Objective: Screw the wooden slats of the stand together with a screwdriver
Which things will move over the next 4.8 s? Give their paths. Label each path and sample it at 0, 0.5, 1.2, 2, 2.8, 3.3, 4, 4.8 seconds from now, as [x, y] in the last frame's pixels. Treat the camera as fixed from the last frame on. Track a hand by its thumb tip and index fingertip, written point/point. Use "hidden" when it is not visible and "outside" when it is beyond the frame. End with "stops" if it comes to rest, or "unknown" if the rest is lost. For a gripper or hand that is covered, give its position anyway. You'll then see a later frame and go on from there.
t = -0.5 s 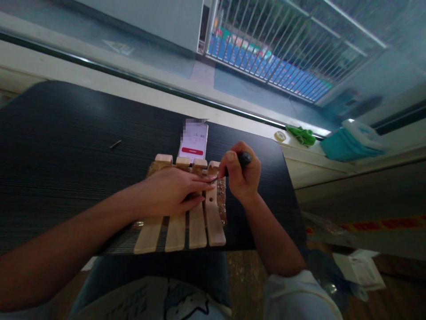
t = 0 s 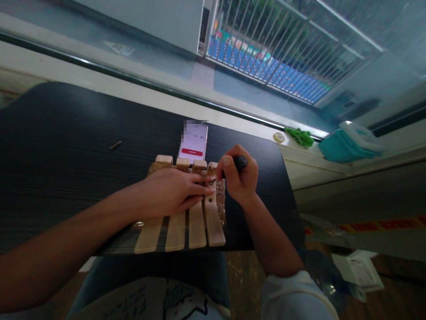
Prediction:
black-handled screwdriver: [237, 164] [248, 168] [228, 184] [224, 185] [226, 186] [229, 184] [272, 178] [241, 171]
left hand: [201, 195]/[215, 193] [200, 194]/[215, 193] [193, 198]/[204, 199] [194, 198]/[204, 199] [194, 196]/[203, 198] [194, 196]/[204, 198] [195, 195]/[209, 197] [194, 196]/[209, 197]
right hand: [223, 154]/[223, 166] [255, 152]/[245, 165] [213, 184]/[210, 181] [214, 184]/[209, 184] [213, 185]/[208, 185] [215, 183]/[210, 181] [295, 153]/[273, 166] [242, 168]/[243, 159]

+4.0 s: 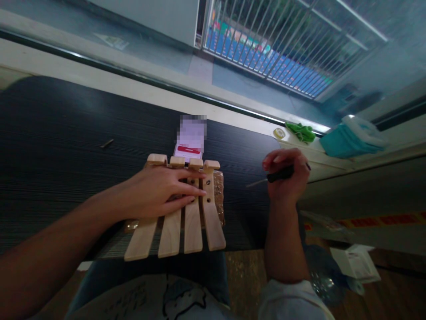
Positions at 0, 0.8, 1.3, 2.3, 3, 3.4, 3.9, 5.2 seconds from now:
black-handled screwdriver: [273, 177] [239, 170] [226, 166] [226, 167] [225, 167] [222, 168] [225, 167] [223, 172]
left hand: [192, 195]/[206, 197] [191, 196]/[207, 197] [193, 196]/[207, 197] [197, 195]/[209, 192] [198, 193]/[212, 189] stops
right hand: [298, 150]/[274, 164] [240, 168]/[242, 157] [221, 163]/[222, 152] [219, 166]/[219, 150] [232, 167]/[219, 140] [230, 169]/[220, 147] [231, 168]/[224, 150] [223, 171]/[222, 155]

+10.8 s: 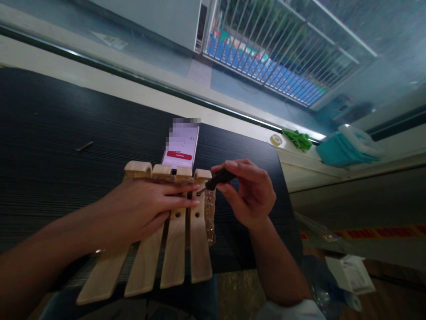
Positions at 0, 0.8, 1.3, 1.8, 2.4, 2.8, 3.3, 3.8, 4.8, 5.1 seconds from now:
right hand: [218, 188]/[229, 166] [214, 189]/[232, 168] [226, 188]/[229, 168] [219, 186]/[224, 166] [215, 186]/[232, 171] [217, 187]/[221, 169] [221, 182]/[222, 163] [218, 184]/[225, 167] [225, 183]/[220, 164] [223, 181]/[224, 163]

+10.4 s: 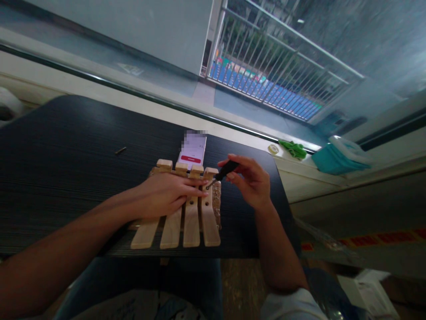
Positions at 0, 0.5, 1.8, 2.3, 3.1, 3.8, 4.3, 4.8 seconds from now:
right hand: [226, 176]/[224, 158] [225, 175]/[231, 158] [233, 172]/[230, 159] [230, 171]/[231, 157] [228, 170]/[241, 160] [229, 173]/[233, 161] [227, 173]/[234, 160] [228, 171]/[239, 159]

